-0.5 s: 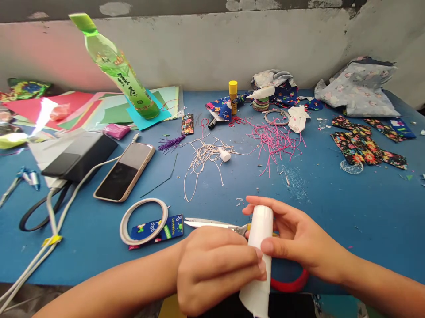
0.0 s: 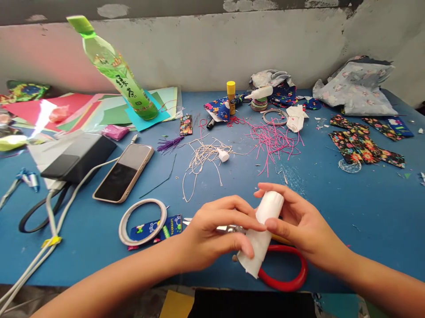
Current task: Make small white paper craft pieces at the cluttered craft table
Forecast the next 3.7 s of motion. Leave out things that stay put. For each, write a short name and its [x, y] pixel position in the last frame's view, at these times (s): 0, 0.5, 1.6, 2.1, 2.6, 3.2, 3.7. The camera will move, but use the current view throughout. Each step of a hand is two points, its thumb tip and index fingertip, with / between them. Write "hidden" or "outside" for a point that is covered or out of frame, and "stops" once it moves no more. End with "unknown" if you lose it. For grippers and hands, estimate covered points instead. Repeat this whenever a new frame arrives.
white paper tube: [261, 233] [261, 232] [266, 237] [253, 244] [264, 238] [257, 233] [258, 234]
left hand: [261, 255]/[268, 232] [258, 242]/[258, 244] [258, 247]/[265, 240] [246, 209]/[240, 226] [253, 219]/[259, 218] [251, 233]/[251, 239] [252, 219]/[252, 232]
right hand: [264, 220]/[259, 188] [261, 230]/[258, 195] [271, 245]/[274, 205] [254, 265]/[254, 255] [270, 255]/[281, 251] [257, 243]/[264, 227] [257, 248]/[267, 235]

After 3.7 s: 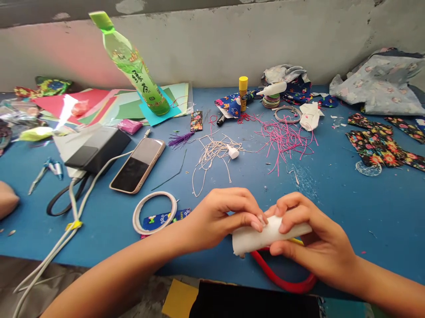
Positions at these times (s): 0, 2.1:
white paper tube: [271, 233] [274, 254]
left hand: [265, 218]/[264, 231] [253, 188]/[250, 199]
right hand: [269, 248]/[280, 235] [275, 271]/[288, 288]

